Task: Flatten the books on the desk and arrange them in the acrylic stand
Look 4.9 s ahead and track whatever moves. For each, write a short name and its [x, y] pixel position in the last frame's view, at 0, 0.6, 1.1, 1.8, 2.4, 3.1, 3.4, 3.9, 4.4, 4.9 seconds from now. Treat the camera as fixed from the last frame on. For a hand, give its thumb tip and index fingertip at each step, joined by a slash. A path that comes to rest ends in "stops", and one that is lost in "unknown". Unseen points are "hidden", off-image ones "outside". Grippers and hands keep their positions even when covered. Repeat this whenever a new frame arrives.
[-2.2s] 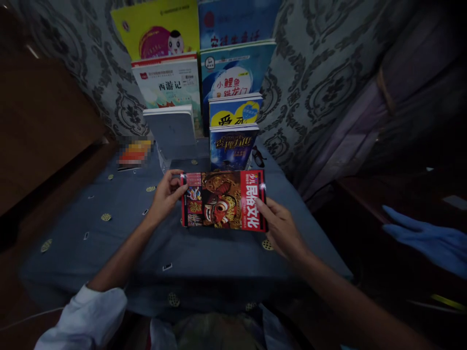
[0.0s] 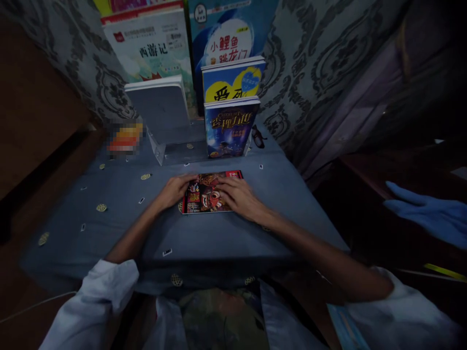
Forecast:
red book with lion mask cover: [212, 193] [216, 193] [222, 186] [222, 181] stops
left hand: [190, 182]/[201, 179] [190, 183]/[198, 178] [206, 215]/[206, 211] [209, 196]/[207, 183] [211, 171]/[213, 163] [211, 172]/[213, 163] [221, 174]/[222, 163] [241, 202]/[253, 195] [234, 194]/[242, 183] [221, 197]/[217, 174]
right hand: [219, 192]/[212, 189] [187, 229]/[177, 219] [239, 220]/[234, 223] [242, 202]/[237, 209] [216, 171]/[210, 164] [236, 166]/[228, 160] [237, 164]/[227, 159] [234, 164]/[228, 157] [231, 169]/[228, 158] [231, 169]/[227, 159]

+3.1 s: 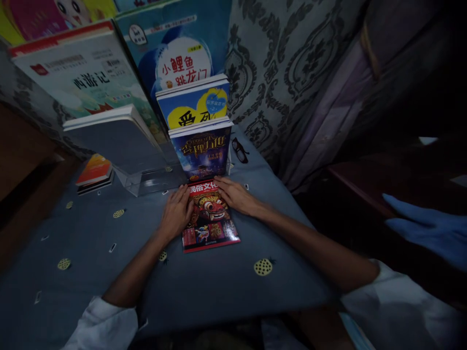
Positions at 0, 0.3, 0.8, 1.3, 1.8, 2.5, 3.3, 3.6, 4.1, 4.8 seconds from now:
red book with lion mask cover: [209, 213] [207, 214] [206, 211] [207, 213] [208, 212] [203, 214] [186, 208] [169, 210] [107, 133] [125, 147]
left hand: [191, 201]/[193, 189] [201, 202]/[203, 188] [226, 238]/[239, 226] [217, 230]/[225, 213] [203, 234]/[197, 203] [196, 216]/[189, 199] [154, 218]/[165, 195] [140, 225]/[152, 205] [90, 149]/[86, 136] [99, 152]/[77, 130]
right hand: [218, 190]/[209, 183] [218, 188]/[208, 182] [214, 191]/[208, 180] [212, 195]/[209, 181] [213, 196]/[208, 183] [209, 232]/[208, 209] [204, 211]/[204, 199] [192, 223]/[192, 223] [140, 142]/[139, 146] [151, 157]/[149, 137]

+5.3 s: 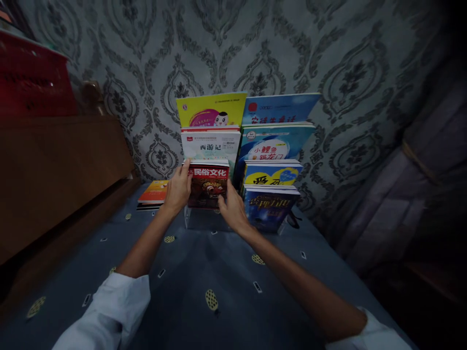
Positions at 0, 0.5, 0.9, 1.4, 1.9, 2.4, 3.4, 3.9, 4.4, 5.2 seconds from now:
orange and yellow paperback book: [155, 193] [155, 193] [155, 193] [158, 192] hidden hidden [151, 239] [151, 248] [190, 288] [232, 302]
left hand: [190, 174]/[190, 158] [183, 175]/[187, 173] [184, 177]/[187, 173] [151, 198]/[154, 189] unknown
right hand: [220, 195]/[225, 176] [219, 190]/[223, 172] [219, 190]/[223, 172] [219, 233]/[219, 209] [213, 271]/[205, 250] [212, 271]/[203, 254] [211, 270]/[201, 261] [210, 270]/[201, 262] [209, 281]/[198, 272] [215, 275]/[209, 253]

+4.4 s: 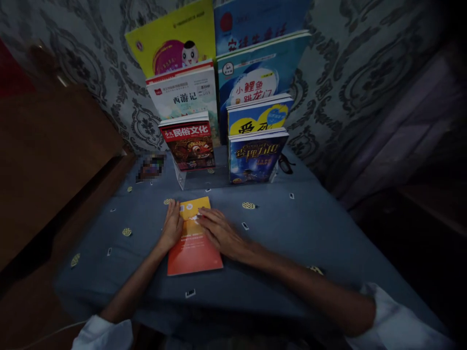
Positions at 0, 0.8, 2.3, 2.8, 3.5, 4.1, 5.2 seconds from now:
orange and yellow paperback book: [193, 235] [231, 239] [247, 236] [248, 235] [246, 235] [244, 211] [243, 212]
left hand: [179, 216]/[180, 201] [204, 221]/[206, 202] [246, 220]/[245, 201] [257, 233]/[270, 219] [259, 284]/[291, 281] [253, 243]/[276, 242] [219, 245]/[232, 228]
right hand: [203, 227]/[193, 222] [210, 223]/[204, 207] [263, 201]/[251, 190] [262, 201]/[250, 191] [256, 209]/[246, 200] [258, 207]/[245, 198] [253, 213]/[245, 198]

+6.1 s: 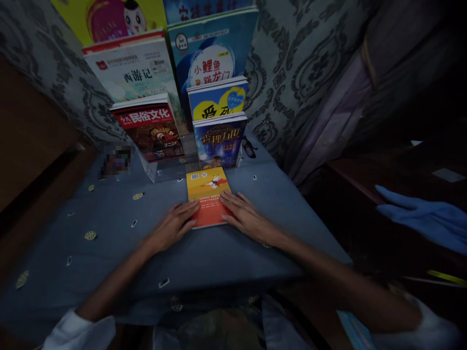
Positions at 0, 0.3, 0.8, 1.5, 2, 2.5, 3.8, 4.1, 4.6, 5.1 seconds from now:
orange and yellow paperback book: [210, 197] [212, 197] [214, 204] [227, 271] [225, 269] [220, 217] stops
left hand: [194, 221]/[202, 206] [195, 187]/[197, 179] [193, 193]/[197, 182] [200, 251]/[207, 229] [188, 238]/[202, 227] [199, 213]/[188, 194] [220, 202]/[213, 183] [236, 209]/[231, 184] [254, 259]/[267, 235] [225, 221]/[234, 206]
right hand: [221, 216]/[215, 198] [213, 186]/[212, 174] [217, 192]/[215, 179] [270, 284]/[247, 259] [259, 274]/[243, 247] [233, 198]/[235, 197] [225, 190]/[217, 180] [228, 181]/[220, 175] [226, 183]/[218, 178] [223, 190]/[216, 183]

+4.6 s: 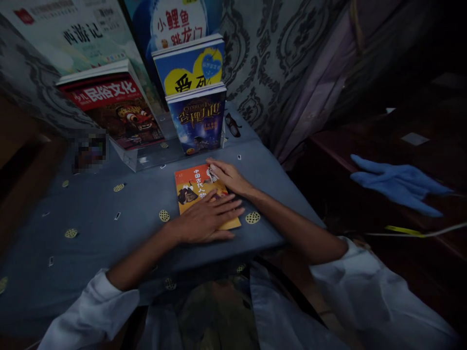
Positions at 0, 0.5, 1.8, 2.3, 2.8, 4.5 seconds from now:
left hand: [238, 236]/[250, 212] [209, 203]/[218, 187] [179, 176]/[187, 170] [207, 168]/[215, 167] [207, 185]/[213, 173] [181, 183]/[177, 173]
right hand: [209, 165]/[202, 161] [207, 172]/[201, 166] [203, 188]/[200, 171] [209, 177]/[211, 156] [209, 179]/[207, 161] [213, 195]/[213, 174]

